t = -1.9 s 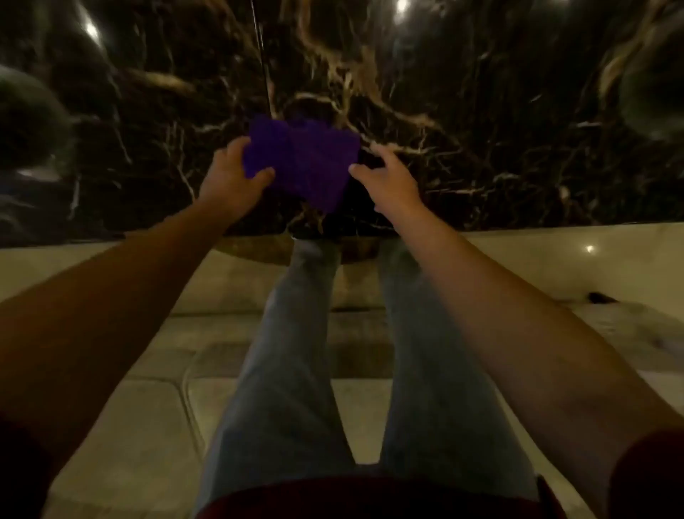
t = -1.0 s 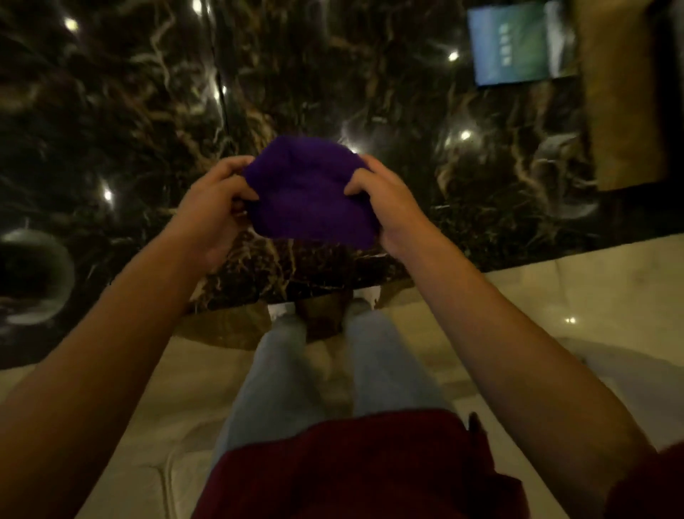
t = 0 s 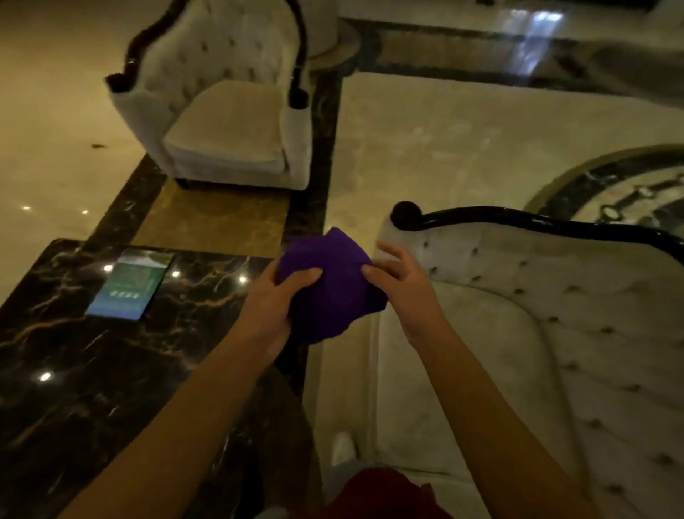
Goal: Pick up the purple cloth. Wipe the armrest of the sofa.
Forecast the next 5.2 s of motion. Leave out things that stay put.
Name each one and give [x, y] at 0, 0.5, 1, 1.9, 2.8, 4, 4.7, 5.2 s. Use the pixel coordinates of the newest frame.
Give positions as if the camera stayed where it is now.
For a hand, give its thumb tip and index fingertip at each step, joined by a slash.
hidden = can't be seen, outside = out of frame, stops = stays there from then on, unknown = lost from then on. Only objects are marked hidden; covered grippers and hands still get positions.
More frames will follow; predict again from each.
purple cloth: [331, 285] [412, 218] [434, 226] [446, 189] [455, 196] [469, 206] [500, 209] [546, 218]
left hand: [321, 273]/[309, 252] [405, 213]/[404, 214] [408, 185]/[412, 192] [402, 200]/[401, 207] [412, 203]/[408, 211] [436, 209]/[429, 218] [464, 207]/[456, 216] [489, 207]/[480, 217]
right hand: [362, 268]/[374, 245] [408, 203]/[422, 192] [431, 217]/[448, 218] [441, 189]/[454, 190] [448, 201]/[461, 198] [467, 209]/[473, 206] [513, 205]/[517, 201] [523, 207]/[520, 210]

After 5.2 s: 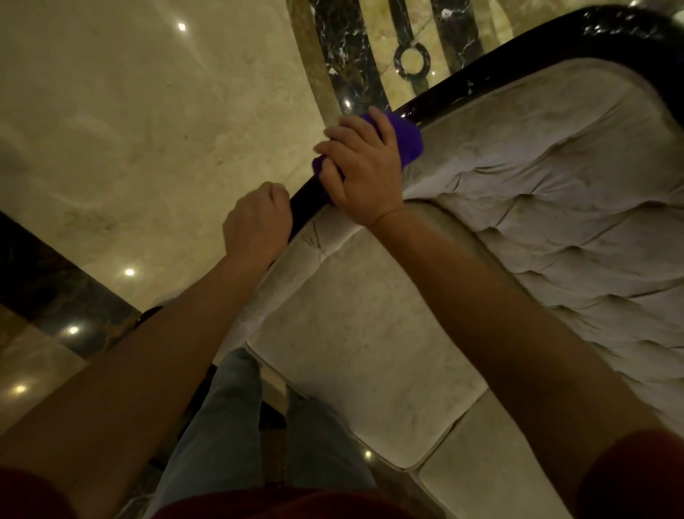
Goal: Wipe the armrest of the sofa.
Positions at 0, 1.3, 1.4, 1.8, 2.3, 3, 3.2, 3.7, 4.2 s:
purple cloth: [385, 144] [583, 42] [559, 56] [669, 14] outside outside outside [657, 15] [435, 109]
left hand: [272, 188]/[275, 207] [385, 135]/[345, 114] [409, 117]/[367, 98] [425, 118]/[393, 83] [525, 66]/[485, 33] [529, 65]/[477, 52] [529, 63]/[476, 55] [502, 82]/[461, 64] [317, 214]/[295, 182]
right hand: [331, 154]/[327, 152] [494, 48]/[521, 15] [468, 55]/[485, 49] outside/[571, 5] outside/[665, 1] outside outside [586, 10]/outside [379, 124]/[376, 112]

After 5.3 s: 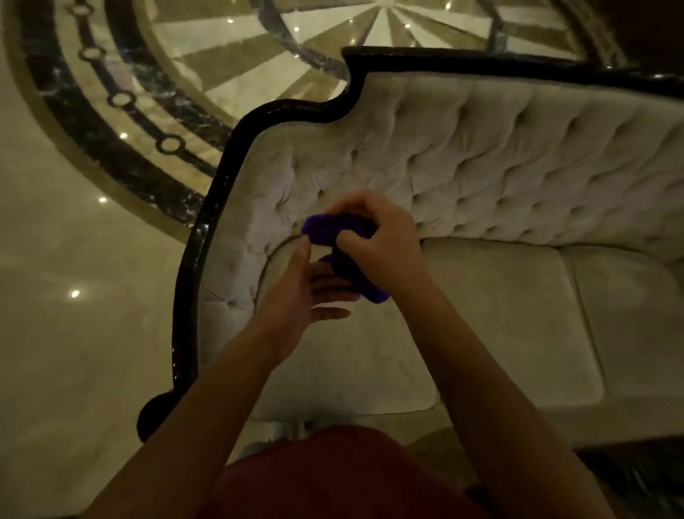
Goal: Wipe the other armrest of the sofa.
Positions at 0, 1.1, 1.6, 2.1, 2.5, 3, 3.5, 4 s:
purple cloth: [342, 244] outside outside outside outside outside outside outside
left hand: [305, 241]/[347, 269] outside outside outside outside outside outside outside
right hand: [342, 235]/[332, 210] outside outside outside outside outside outside outside

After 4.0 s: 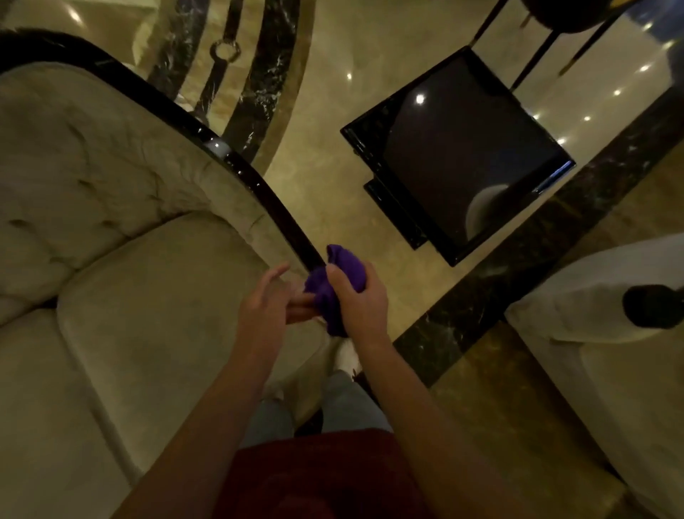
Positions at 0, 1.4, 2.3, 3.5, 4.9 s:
purple cloth: [336, 285] [356, 275] [281, 197] [249, 175] [160, 105]
left hand: [289, 279]/[290, 263] [271, 228]/[263, 233] [242, 193]/[215, 183] [223, 182]/[214, 192] [125, 114]/[86, 92]
right hand: [329, 269]/[340, 261] [332, 284]/[348, 264] [265, 200]/[293, 179] [246, 174]/[252, 148] [149, 97]/[158, 71]

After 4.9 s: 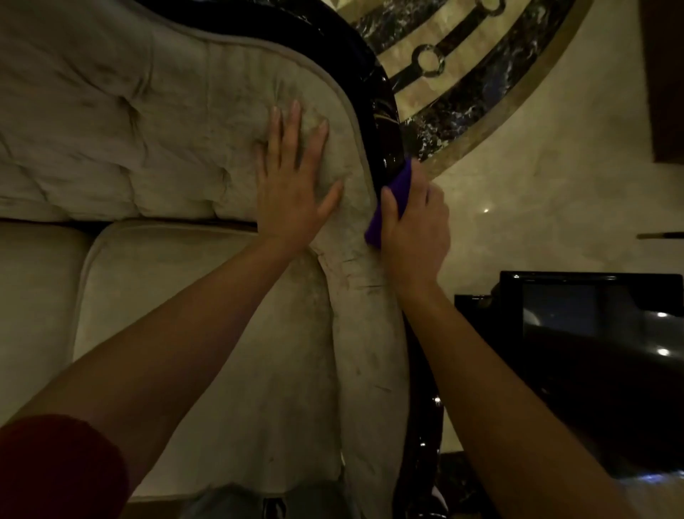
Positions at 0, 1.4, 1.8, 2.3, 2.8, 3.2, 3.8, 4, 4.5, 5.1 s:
purple cloth: [391, 201] [325, 18] [329, 21] outside outside outside outside [333, 29] [401, 260] [399, 515]
left hand: [342, 179]/[320, 124] outside outside outside outside outside outside outside [92, 82]/outside [266, 499]/[274, 366]
right hand: [389, 190]/[421, 162] outside outside outside outside outside outside outside [389, 256]/[429, 240] [334, 438]/[367, 424]

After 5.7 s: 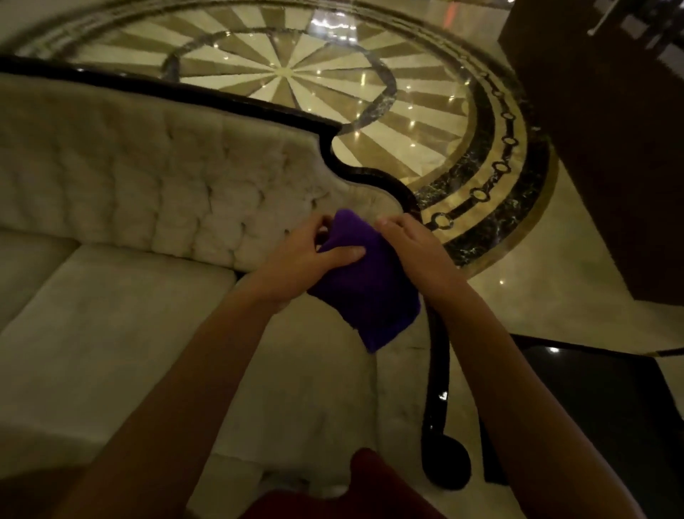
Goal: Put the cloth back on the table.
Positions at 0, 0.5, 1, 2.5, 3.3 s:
purple cloth: [366, 280] [120, 383] outside outside outside
left hand: [363, 250]/[352, 222] [58, 387]/[50, 364] outside outside outside
right hand: [377, 217]/[371, 228] [187, 340]/[181, 351] outside outside outside

